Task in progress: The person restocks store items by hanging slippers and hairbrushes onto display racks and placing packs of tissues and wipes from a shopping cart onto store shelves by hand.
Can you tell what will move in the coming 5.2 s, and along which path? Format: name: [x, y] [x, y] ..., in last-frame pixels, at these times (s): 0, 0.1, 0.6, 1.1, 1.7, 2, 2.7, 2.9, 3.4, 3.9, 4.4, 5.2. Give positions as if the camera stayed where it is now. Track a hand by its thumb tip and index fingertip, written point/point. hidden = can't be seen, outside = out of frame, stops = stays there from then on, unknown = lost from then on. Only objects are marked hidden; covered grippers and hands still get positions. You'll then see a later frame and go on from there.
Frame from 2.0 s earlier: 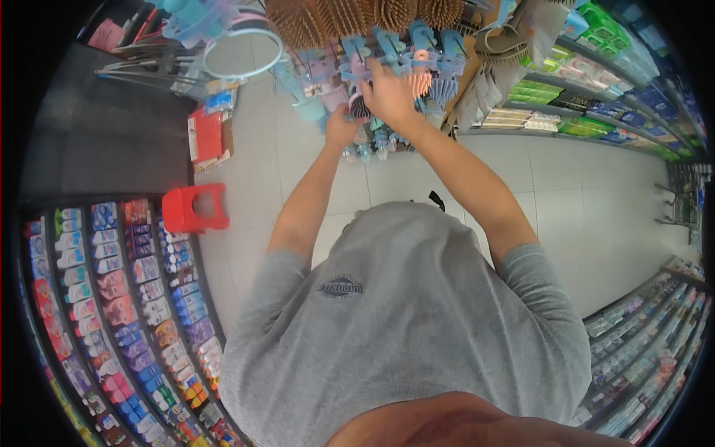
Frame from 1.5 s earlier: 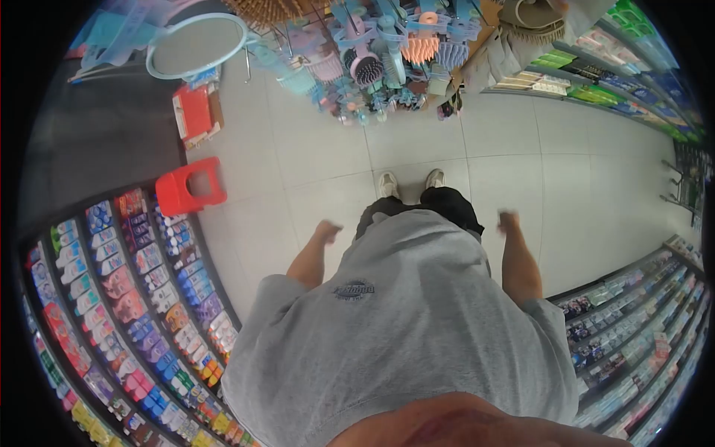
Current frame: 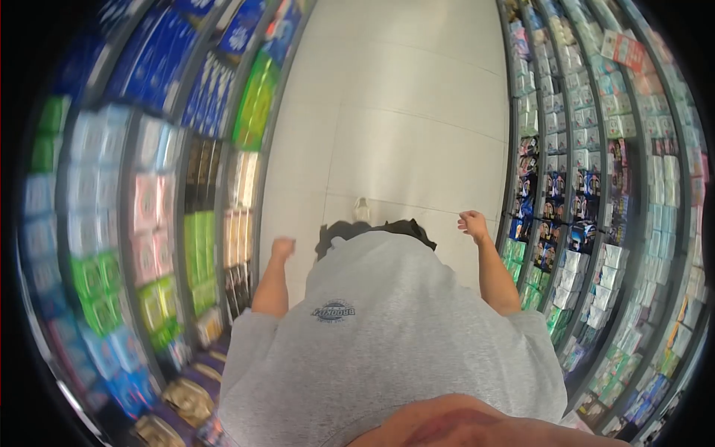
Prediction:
left hand: [293, 241]/[294, 247] [300, 172]/[298, 176] [344, 75]/[342, 78] [349, 50]/[346, 52] outside outside outside outside outside outside unknown
right hand: [461, 214]/[460, 215] [467, 206]/[465, 209] [461, 151]/[463, 150] outside outside outside outside outside outside outside unknown

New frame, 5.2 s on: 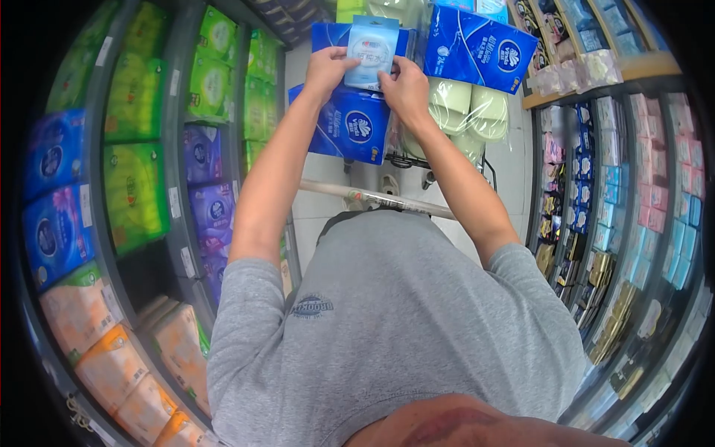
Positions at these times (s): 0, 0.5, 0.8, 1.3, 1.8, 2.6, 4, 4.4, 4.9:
light blue wet wipes pack: [371, 54] [301, 101] [260, 183] [293, 363] [346, 439] outside outside outside outside
left hand: [362, 59]/[355, 52] [283, 114]/[278, 106] [249, 203]/[242, 197] [297, 379]/[289, 371] [354, 445]/[351, 444] outside outside outside outside
right hand: [381, 73]/[392, 63] [315, 107]/[324, 96] [268, 183]/[270, 166] [292, 374]/[288, 362] [344, 444]/[340, 440] outside outside outside outside

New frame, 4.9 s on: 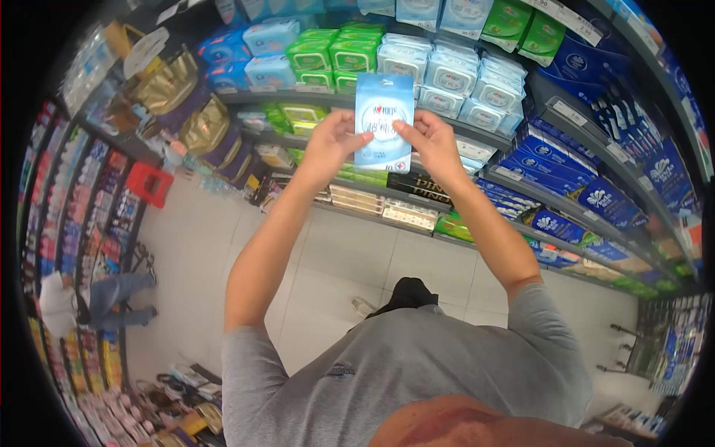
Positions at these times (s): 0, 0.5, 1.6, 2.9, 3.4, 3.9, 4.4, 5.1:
light blue wet wipes pack: [384, 123] [369, 25] outside outside outside outside hidden hidden
left hand: [370, 134]/[365, 119] [353, 28]/[348, 23] outside [315, 7]/outside [206, 62]/[206, 76] [322, 235]/[315, 233] [499, 264]/[490, 265] unknown
right hand: [397, 124]/[397, 118] [379, 22]/[383, 24] outside [377, 24]/[389, 16] [393, 297]/[399, 304] [392, 355]/[388, 359] [482, 367]/[479, 367] [523, 408]/[518, 408]

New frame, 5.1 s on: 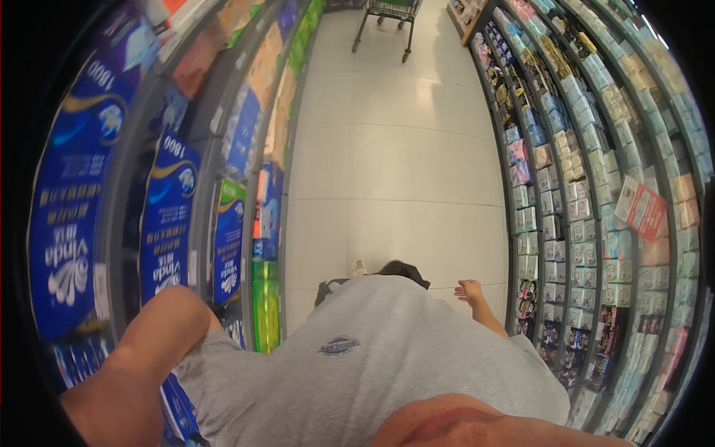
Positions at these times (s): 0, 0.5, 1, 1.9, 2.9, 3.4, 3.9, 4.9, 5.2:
dark blue Vinda tissue pack: hidden hidden hidden hidden outside outside outside [375, 14] [359, 35]
right hand: [459, 281]/[459, 283] [439, 210]/[440, 210] [434, 78]/[433, 82] outside outside outside outside [364, 4]/[355, 13] [341, 25]/[333, 39]

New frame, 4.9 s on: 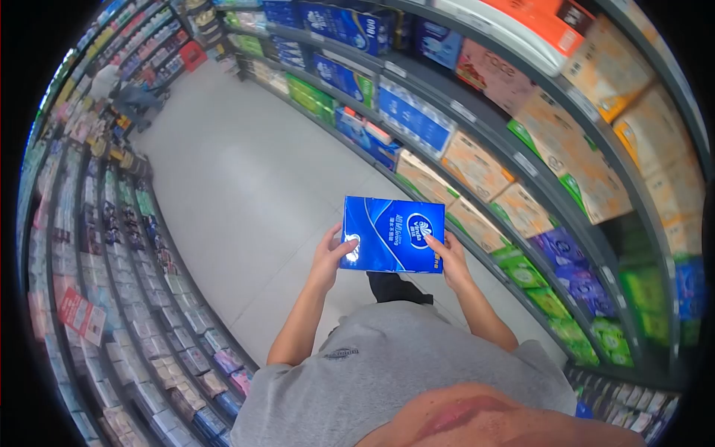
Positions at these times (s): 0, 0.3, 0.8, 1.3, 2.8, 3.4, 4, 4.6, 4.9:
dark blue Vinda tissue pack: [392, 235] [335, 151] [258, 105] [232, 42] outside outside stops
left hand: [354, 242]/[345, 223] [297, 152]/[289, 149] [229, 113]/[226, 116] [205, 43]/[207, 42] outside outside outside stops
right hand: [429, 237]/[431, 230] [366, 141]/[369, 143] [275, 85]/[284, 85] [242, 32]/[251, 30] outside outside outside outside outside

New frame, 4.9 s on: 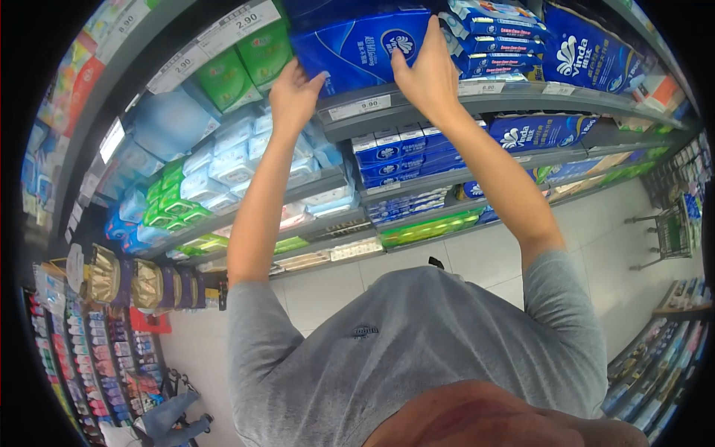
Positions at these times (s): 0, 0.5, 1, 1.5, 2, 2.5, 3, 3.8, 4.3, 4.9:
left hand: [325, 72]/[306, 56] [294, 302]/[316, 287] [513, 335]/[508, 368] [678, 348]/[669, 360] [699, 259]/[696, 272] [658, 259]/[655, 260] [633, 206]/[631, 207] [687, 193]/[685, 189] [688, 201]/[686, 199] [693, 199]/[691, 195]
right hand: [396, 51]/[436, 18] [485, 314]/[493, 314] [505, 334]/[503, 336] [554, 375]/[551, 376] [606, 327]/[604, 328] [603, 343]/[599, 345] [659, 283]/[657, 285] [694, 220]/[693, 223] [690, 213]/[692, 219] [696, 213]/[695, 217]

